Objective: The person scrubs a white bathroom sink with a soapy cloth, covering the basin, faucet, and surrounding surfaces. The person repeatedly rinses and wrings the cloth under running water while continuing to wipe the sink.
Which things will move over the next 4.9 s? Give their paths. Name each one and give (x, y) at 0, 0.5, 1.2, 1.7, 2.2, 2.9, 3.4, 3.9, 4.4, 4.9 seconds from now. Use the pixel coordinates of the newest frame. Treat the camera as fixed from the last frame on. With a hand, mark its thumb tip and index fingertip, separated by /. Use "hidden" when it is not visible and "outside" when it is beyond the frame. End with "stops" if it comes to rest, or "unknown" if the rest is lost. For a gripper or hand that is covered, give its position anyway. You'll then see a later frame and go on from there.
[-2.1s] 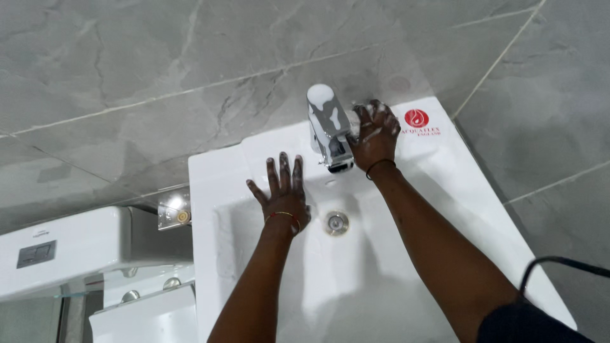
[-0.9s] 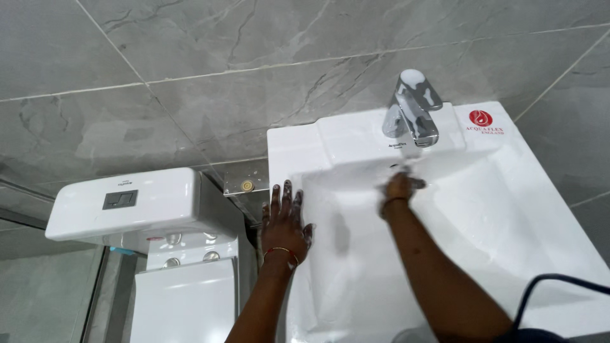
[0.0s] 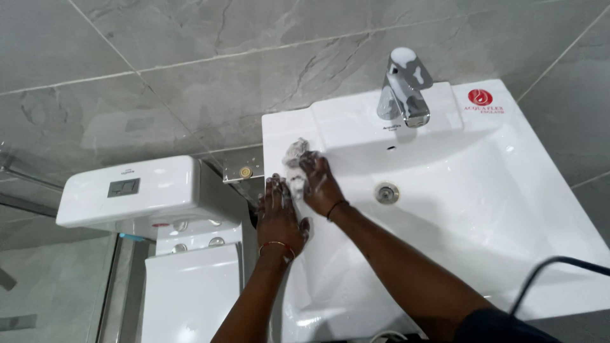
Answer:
soapy white cloth: (296, 167) (339, 155) (450, 133) (449, 148) (309, 208) (306, 235) (281, 258) (290, 193) (310, 234) (311, 164)
left hand: (305, 221)/(282, 186) (318, 209)/(296, 174) (374, 162)/(362, 127) (386, 161)/(367, 127) (371, 179)/(367, 148) (295, 238)/(285, 206) (302, 290)/(272, 269) (301, 247)/(280, 218) (288, 222)/(289, 187) (299, 228)/(282, 201)
right hand: (310, 188)/(307, 164) (345, 165)/(348, 145) (419, 145)/(426, 131) (457, 146)/(471, 124) (335, 224)/(327, 216) (319, 237)/(315, 214) (277, 266)/(266, 251) (295, 198)/(295, 176) (315, 257)/(319, 221) (313, 180)/(321, 157)

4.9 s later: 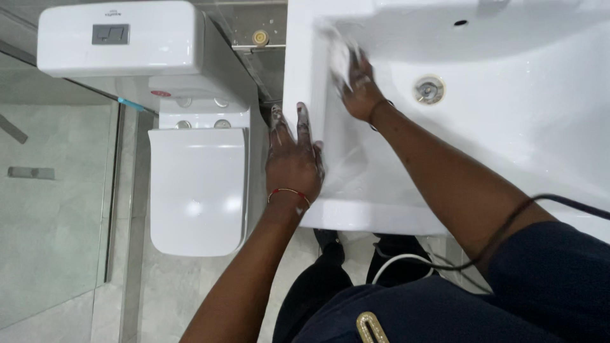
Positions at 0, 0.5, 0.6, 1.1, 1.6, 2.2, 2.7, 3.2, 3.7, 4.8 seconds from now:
soapy white cloth: (339, 57) (397, 154) (479, 125) (384, 151) (414, 136) (474, 132) (515, 162) (319, 223) (306, 174) outside
left hand: (316, 142)/(298, 102) (333, 124)/(331, 106) (338, 132)/(334, 118) (366, 145)/(368, 120) (386, 164)/(385, 122) (384, 168)/(386, 130) (368, 196)/(363, 172) (303, 207)/(297, 165) (310, 207)/(289, 174) (333, 132)/(308, 85)
right hand: (339, 79)/(356, 48) (425, 165)/(412, 143) (487, 137)/(478, 113) (400, 170)/(386, 144) (418, 166)/(419, 137) (448, 166)/(453, 136) (515, 185)/(512, 153) (330, 236)/(320, 203) (307, 181)/(292, 155) outside

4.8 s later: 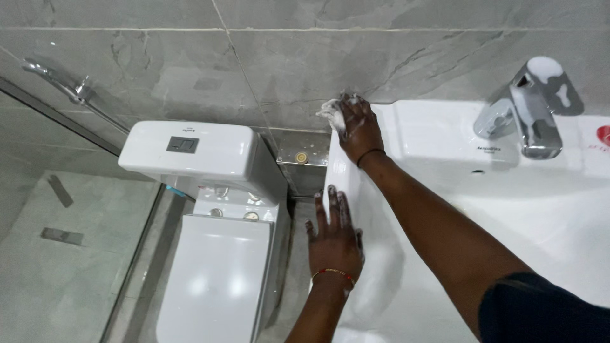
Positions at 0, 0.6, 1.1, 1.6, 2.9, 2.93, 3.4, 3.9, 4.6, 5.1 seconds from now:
soapy white cloth: (334, 113) (356, 138) (408, 143) (532, 124) (526, 154) (519, 157) (533, 119) (594, 160) (512, 207) (535, 262)
left hand: (357, 230)/(338, 192) (351, 207)/(333, 166) (358, 191)/(340, 143) (417, 185)/(407, 139) (463, 203)/(457, 150) (465, 203)/(460, 154) (486, 210)/(487, 159) (498, 204)/(520, 154) (515, 196)/(547, 170) (487, 212)/(512, 186)
right hand: (337, 129)/(334, 109) (378, 151)/(363, 134) (428, 165)/(411, 151) (475, 148)/(503, 125) (511, 176)/(520, 158) (499, 181)/(504, 162) (504, 142)/(522, 117) (600, 179)/outside (477, 245)/(475, 224) (559, 272)/(547, 248)

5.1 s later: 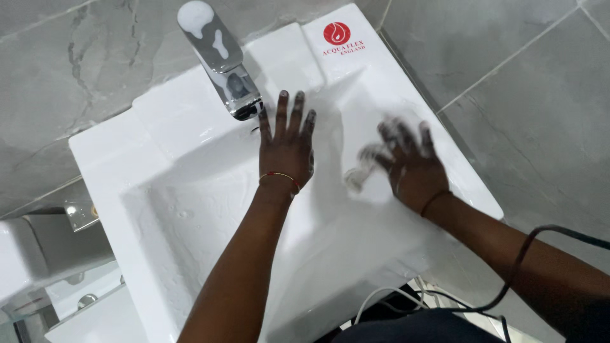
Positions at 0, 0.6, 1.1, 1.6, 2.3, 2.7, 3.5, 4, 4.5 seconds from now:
soapy white cloth: (368, 167) (366, 86) (375, 82) (402, 117) (363, 62) (449, 174) (349, 38) (436, 151) (342, 43)
left hand: (305, 149)/(310, 113) (306, 125)/(310, 72) (303, 133)/(319, 73) (344, 110)/(355, 68) (340, 119)/(359, 78) (342, 124)/(357, 83) (340, 129)/(346, 69) (337, 122)/(339, 68) (335, 131)/(338, 77)
right hand: (387, 165)/(371, 148) (374, 100)/(377, 65) (372, 88)/(394, 61) (400, 133)/(416, 103) (369, 61)/(360, 39) (437, 192)/(453, 154) (353, 44)/(365, 13) (434, 170)/(455, 142) (330, 62)/(352, 27)

